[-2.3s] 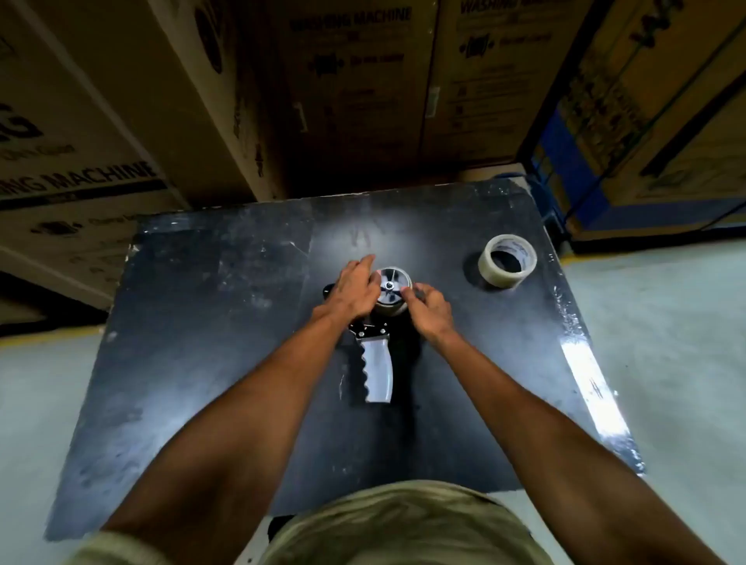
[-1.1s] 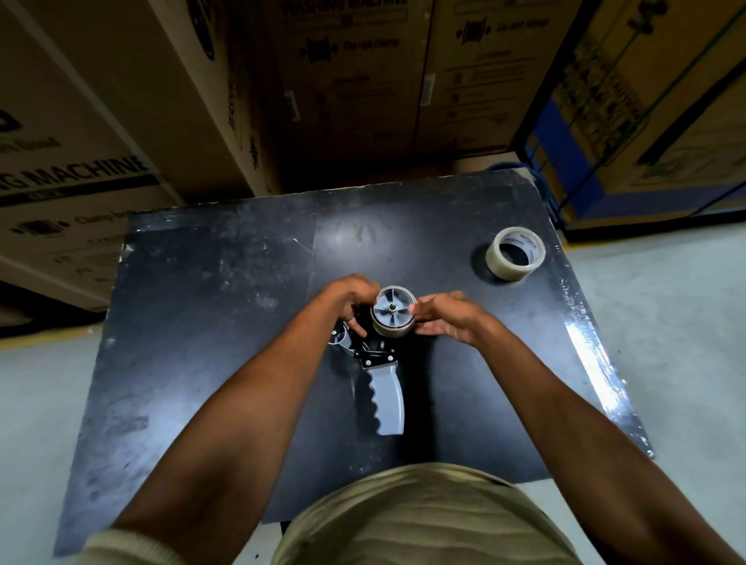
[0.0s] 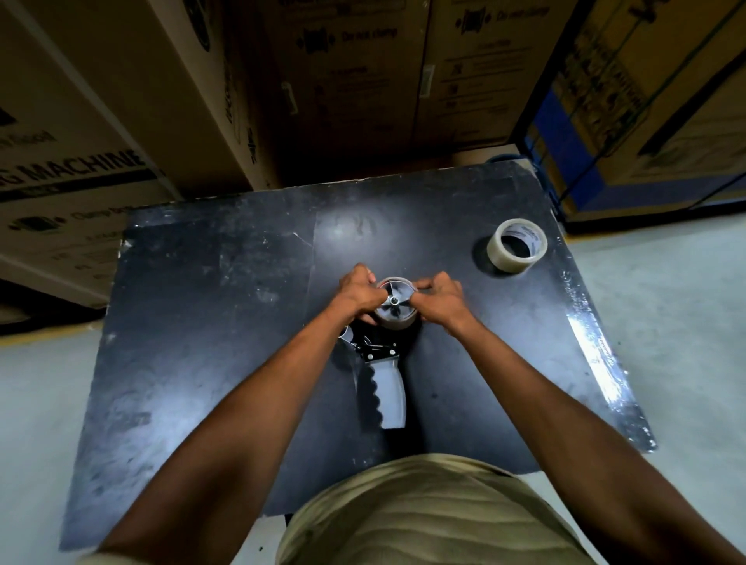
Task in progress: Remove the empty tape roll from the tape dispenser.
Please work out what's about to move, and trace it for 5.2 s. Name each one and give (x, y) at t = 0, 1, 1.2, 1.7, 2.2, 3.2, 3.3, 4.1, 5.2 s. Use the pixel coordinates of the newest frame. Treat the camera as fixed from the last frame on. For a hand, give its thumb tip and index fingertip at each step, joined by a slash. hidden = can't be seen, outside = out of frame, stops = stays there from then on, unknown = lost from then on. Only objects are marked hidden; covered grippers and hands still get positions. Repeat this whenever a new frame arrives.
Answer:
empty tape core with red lining: (396, 303) (397, 302) (397, 302) (398, 300) (397, 300) (399, 302) (398, 302) (409, 280) (540, 319)
left hand: (382, 294)/(378, 282) (384, 292)/(381, 294) (381, 294)/(379, 288) (383, 296)/(380, 288) (368, 333)/(358, 286) (353, 329)/(353, 286) (354, 328)/(353, 287) (363, 343)/(368, 291) (355, 334)/(360, 281)
right hand: (404, 295)/(407, 295) (409, 298)/(418, 307) (411, 297)/(420, 309) (419, 302)/(422, 306) (394, 335)/(403, 276) (394, 327)/(398, 283) (393, 327)/(395, 284) (404, 308)/(411, 262) (523, 337)/(554, 305)

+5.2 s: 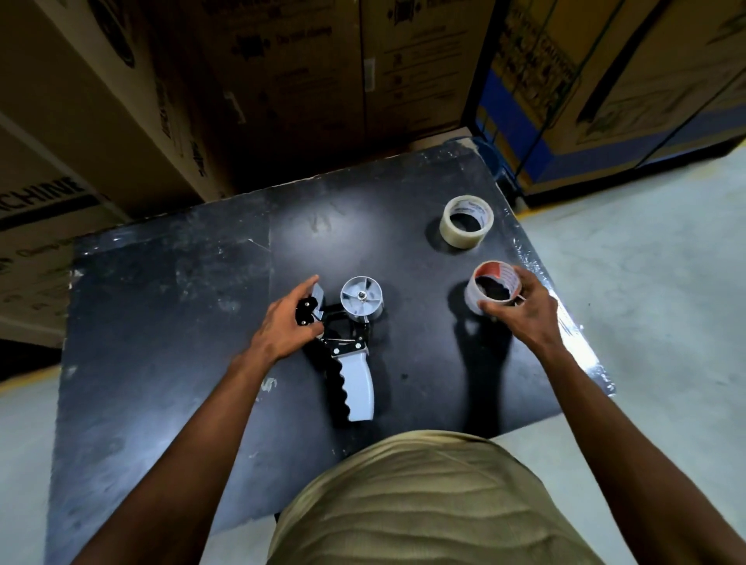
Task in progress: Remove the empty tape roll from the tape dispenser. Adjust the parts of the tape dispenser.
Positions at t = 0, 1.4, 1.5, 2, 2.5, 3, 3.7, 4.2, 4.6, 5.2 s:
tape dispenser with grey handle: (345, 339) (345, 341) (344, 342) (337, 351) (334, 359) (330, 359) (321, 345) (330, 314) (345, 309) (351, 309)
left hand: (317, 328)/(316, 276) (317, 318)/(309, 298) (315, 320)/(306, 301) (302, 347)/(292, 319) (307, 353)/(306, 342) (303, 340)/(303, 339) (295, 325)/(295, 326) (293, 303)/(292, 300) (307, 301)/(305, 300) (293, 308)/(296, 307)
right hand: (479, 307)/(504, 272) (371, 319)/(387, 293) (353, 340)/(366, 312) (340, 381)/(363, 367) (340, 382)/(347, 382) (334, 378)/(342, 379) (326, 355)/(333, 355) (330, 329)/(337, 328) (342, 323)/(347, 323) (344, 322)/(348, 325)

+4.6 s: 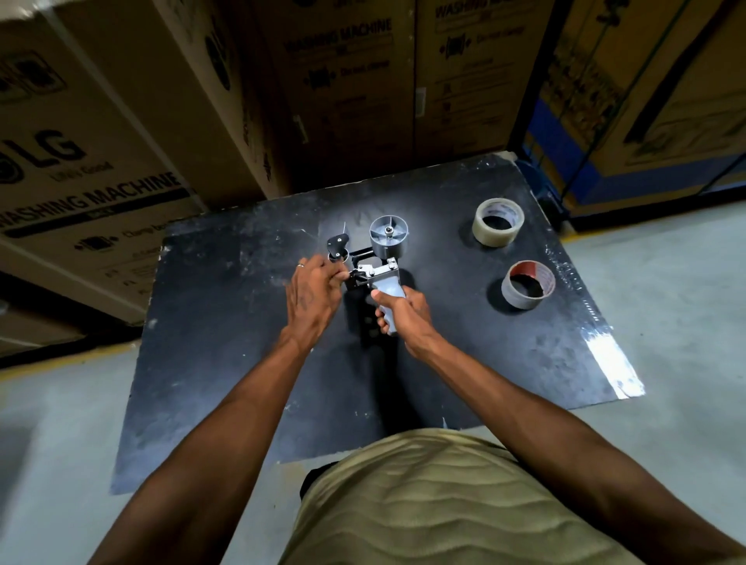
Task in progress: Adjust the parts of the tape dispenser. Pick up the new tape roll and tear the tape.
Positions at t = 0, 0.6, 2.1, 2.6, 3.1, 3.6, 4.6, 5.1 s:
full roll of clear tape: (498, 222) (498, 222) (497, 218) (492, 223) (441, 226) (436, 231) (445, 237) (443, 241)
left hand: (346, 271)/(344, 272) (334, 278)/(336, 278) (375, 230)/(386, 237) (407, 224)/(422, 238) (433, 222)/(442, 228) (426, 219)/(431, 223) (433, 231)/(433, 223) (432, 226)/(435, 228)
right hand: (374, 294)/(378, 297) (376, 296)/(380, 300) (474, 241)/(481, 227) (487, 234)/(486, 226) (448, 222)/(442, 222) (439, 224)/(436, 216) (451, 221)/(448, 221) (448, 222)/(444, 224)

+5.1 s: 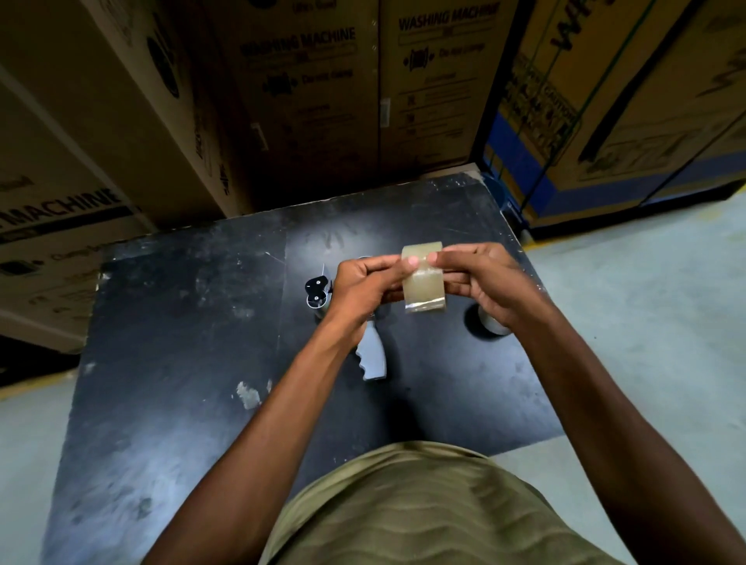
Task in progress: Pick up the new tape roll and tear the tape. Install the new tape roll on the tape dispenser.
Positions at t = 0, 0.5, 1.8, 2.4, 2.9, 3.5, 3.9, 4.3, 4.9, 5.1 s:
full roll of clear tape: (423, 275) (423, 289) (438, 309) (406, 316) (393, 306) (390, 277) (362, 254) (365, 262) stops
left hand: (415, 265)/(417, 265) (406, 269)/(405, 276) (414, 284)/(417, 286) (382, 299)/(388, 300) (369, 293)/(375, 289) (323, 281)/(324, 277) (321, 294)/(321, 290) (321, 304)/(316, 300) (331, 308)/(326, 308) (331, 305)/(329, 305)
right hand: (431, 260)/(426, 260) (434, 268)/(423, 270) (427, 275)/(441, 303) (413, 322)/(402, 312) (404, 307)/(392, 300) (406, 290)/(392, 277) (383, 267)/(369, 256) (391, 276)/(376, 270) (389, 280)/(373, 276) (387, 279)/(375, 278)

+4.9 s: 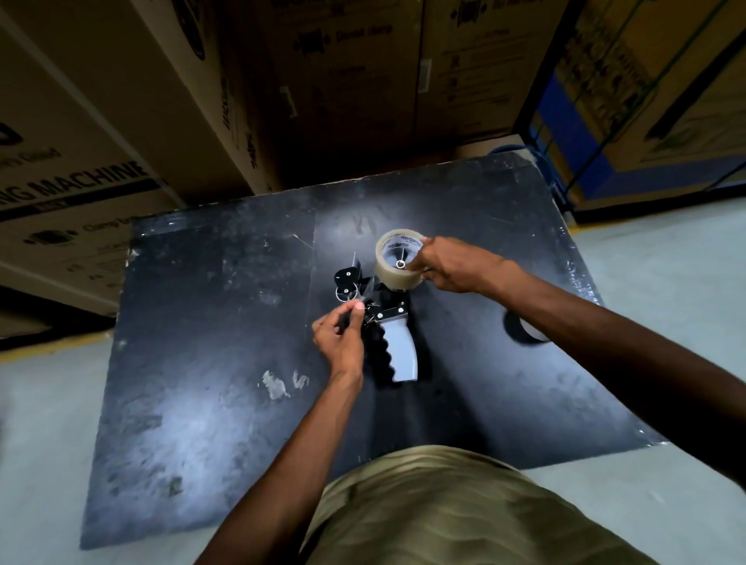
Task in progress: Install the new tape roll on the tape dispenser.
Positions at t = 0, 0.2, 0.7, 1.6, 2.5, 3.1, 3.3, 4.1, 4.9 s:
left hand: (362, 303)/(356, 302) (362, 300)/(360, 299) (363, 304)/(363, 301) (355, 309)/(356, 300) (395, 242)/(385, 244) (378, 258)/(377, 256) (385, 257)/(384, 252) (379, 260)/(380, 250) (377, 261)/(379, 249)
right hand: (426, 277)/(408, 271) (424, 276)/(410, 273) (416, 272)/(413, 270) (419, 287)/(411, 283) (416, 255)/(412, 252) (415, 252)/(411, 253) (419, 255)/(414, 255) (416, 256)/(412, 259) (414, 259)/(412, 263)

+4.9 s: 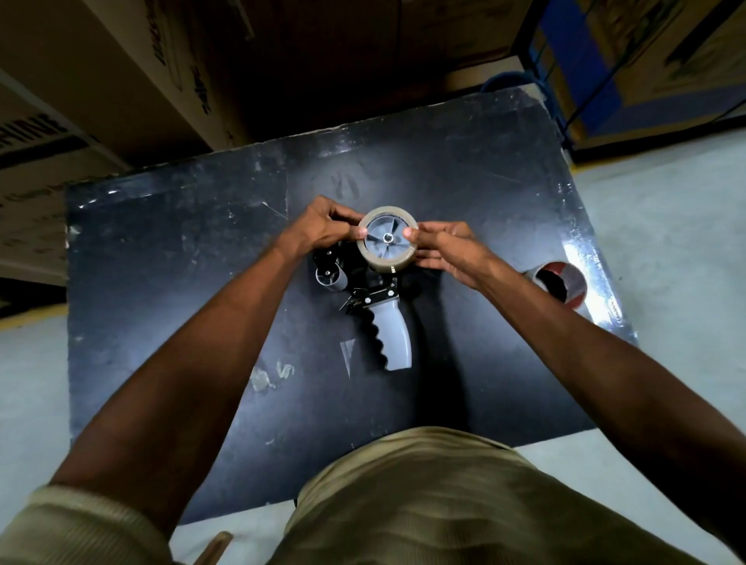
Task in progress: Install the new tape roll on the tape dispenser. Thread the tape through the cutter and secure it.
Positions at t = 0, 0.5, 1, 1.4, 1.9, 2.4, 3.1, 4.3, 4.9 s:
left hand: (361, 235)/(363, 218) (360, 241)/(363, 223) (360, 239)/(363, 224) (365, 262)/(346, 246) (385, 276)/(364, 265) (368, 272)/(362, 265) (360, 274)/(355, 270) (340, 296)/(332, 296) (328, 302)/(324, 303)
right hand: (404, 233)/(401, 234) (405, 235)/(401, 233) (402, 235)/(408, 227) (404, 234)/(405, 238) (405, 235)/(408, 241) (404, 235)/(410, 240) (360, 324)/(407, 300) (361, 313)/(374, 320) (360, 312)/(374, 320)

